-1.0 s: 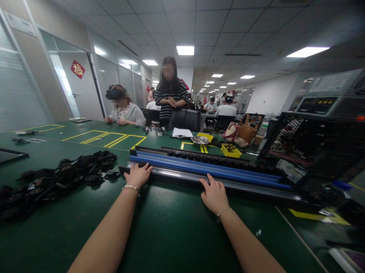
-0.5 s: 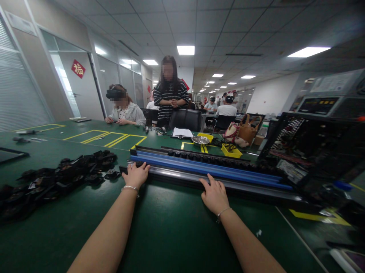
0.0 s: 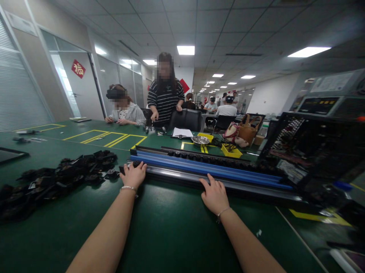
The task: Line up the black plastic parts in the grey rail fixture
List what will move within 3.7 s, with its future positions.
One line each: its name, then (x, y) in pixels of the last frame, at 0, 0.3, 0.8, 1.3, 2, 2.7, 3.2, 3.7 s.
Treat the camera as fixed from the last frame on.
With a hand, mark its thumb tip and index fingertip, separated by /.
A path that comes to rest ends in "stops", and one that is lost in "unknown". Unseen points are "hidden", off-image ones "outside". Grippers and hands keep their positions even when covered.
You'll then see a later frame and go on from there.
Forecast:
small black plastic part: (137, 164) (135, 163) (132, 163) (130, 162) (126, 161) (122, 161) stops
left hand: (145, 164)/(142, 162) (143, 164)/(141, 162) (140, 163)/(138, 162) (138, 163)/(136, 161) (134, 162)/(134, 161) (128, 161)/(130, 161) stops

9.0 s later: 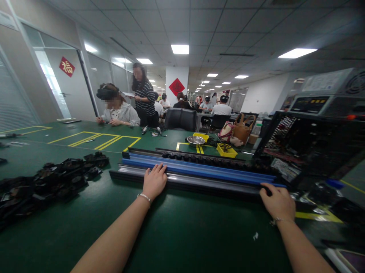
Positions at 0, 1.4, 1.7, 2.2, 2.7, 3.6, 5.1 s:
small black plastic part: (267, 190) (256, 189) (252, 188) (242, 187) (240, 186) (238, 186) (229, 184)
left hand: (164, 174)/(167, 166) (164, 174)/(167, 166) (164, 174)/(167, 166) (164, 174)/(167, 166) (164, 174)/(167, 166) (165, 174)/(168, 166) (175, 177)/(177, 170)
right hand: (264, 189)/(262, 185) (252, 187)/(250, 183) (249, 187)/(247, 183) (239, 185)/(238, 181) (238, 185)/(235, 181) (236, 185)/(234, 181) (226, 183)/(225, 178)

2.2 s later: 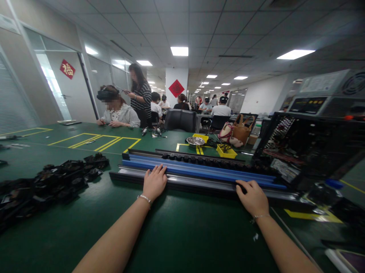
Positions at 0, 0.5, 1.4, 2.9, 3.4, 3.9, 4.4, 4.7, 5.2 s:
small black plastic part: (242, 187) (239, 187) (238, 187) (228, 185) (222, 184) (217, 182) (214, 182) (212, 182) (210, 182)
left hand: (164, 175)/(167, 167) (164, 175)/(167, 167) (164, 175)/(167, 167) (175, 178)/(176, 171) (176, 178)/(177, 172) (175, 178)/(177, 172) (179, 180)/(181, 173) stops
right hand: (239, 186)/(237, 182) (237, 186)/(235, 182) (236, 185)/(233, 181) (226, 184)/(224, 179) (222, 185)/(220, 177) (218, 184)/(216, 176) (214, 183)/(214, 177) (212, 183)/(212, 177) (211, 183)/(210, 177)

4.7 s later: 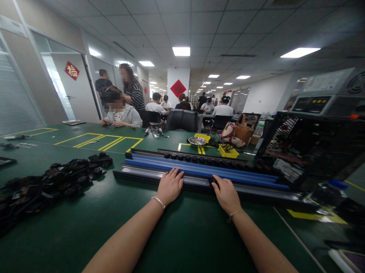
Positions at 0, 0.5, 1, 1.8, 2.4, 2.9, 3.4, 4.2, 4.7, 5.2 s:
small black plastic part: (214, 181) (212, 181) (211, 181) (206, 180) (203, 181) (199, 180) (197, 180) (196, 179) (192, 178) (186, 178)
left hand: (182, 180)/(184, 173) (182, 179)/(184, 173) (182, 180)/(183, 173) (187, 182)/(188, 174) (194, 191)/(199, 179) (195, 192)/(201, 179) (200, 195)/(204, 180) (202, 194)/(202, 182) (199, 192)/(197, 180) (194, 191)/(192, 179)
right hand: (214, 182)/(213, 176) (212, 182)/(212, 176) (212, 182)/(211, 177) (207, 183)/(208, 174) (205, 185)/(204, 177) (203, 187)/(201, 176) (205, 190)/(202, 178) (205, 192)/(203, 184) (204, 191)/(204, 187) (204, 191)/(205, 187)

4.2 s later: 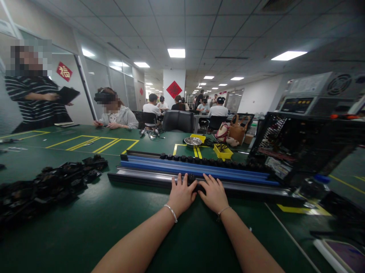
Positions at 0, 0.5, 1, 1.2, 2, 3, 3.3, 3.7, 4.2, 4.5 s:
small black plastic part: (191, 178) (187, 177) (182, 177) (180, 177) (176, 176) (168, 175) (166, 175) (163, 174) stops
left hand: (197, 193)/(197, 181) (194, 191)/(193, 180) (190, 190)/(187, 179) (189, 190)/(185, 179) (187, 189)/(182, 175) (178, 180)/(174, 175) (175, 178)/(172, 176) (172, 177)/(169, 176) (169, 177)/(167, 176) (168, 177)/(167, 175)

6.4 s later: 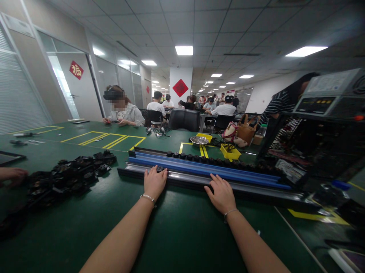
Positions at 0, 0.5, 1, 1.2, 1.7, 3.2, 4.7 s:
small black plastic part: (160, 170) (159, 170) (154, 169) (151, 169) (144, 167) (124, 164) (105, 165)
left hand: (166, 172)/(166, 169) (169, 176)/(166, 168) (162, 173)/(160, 168) (159, 171)/(157, 167) (152, 170)/(151, 166) (131, 165)/(131, 163) (112, 167)/(112, 169)

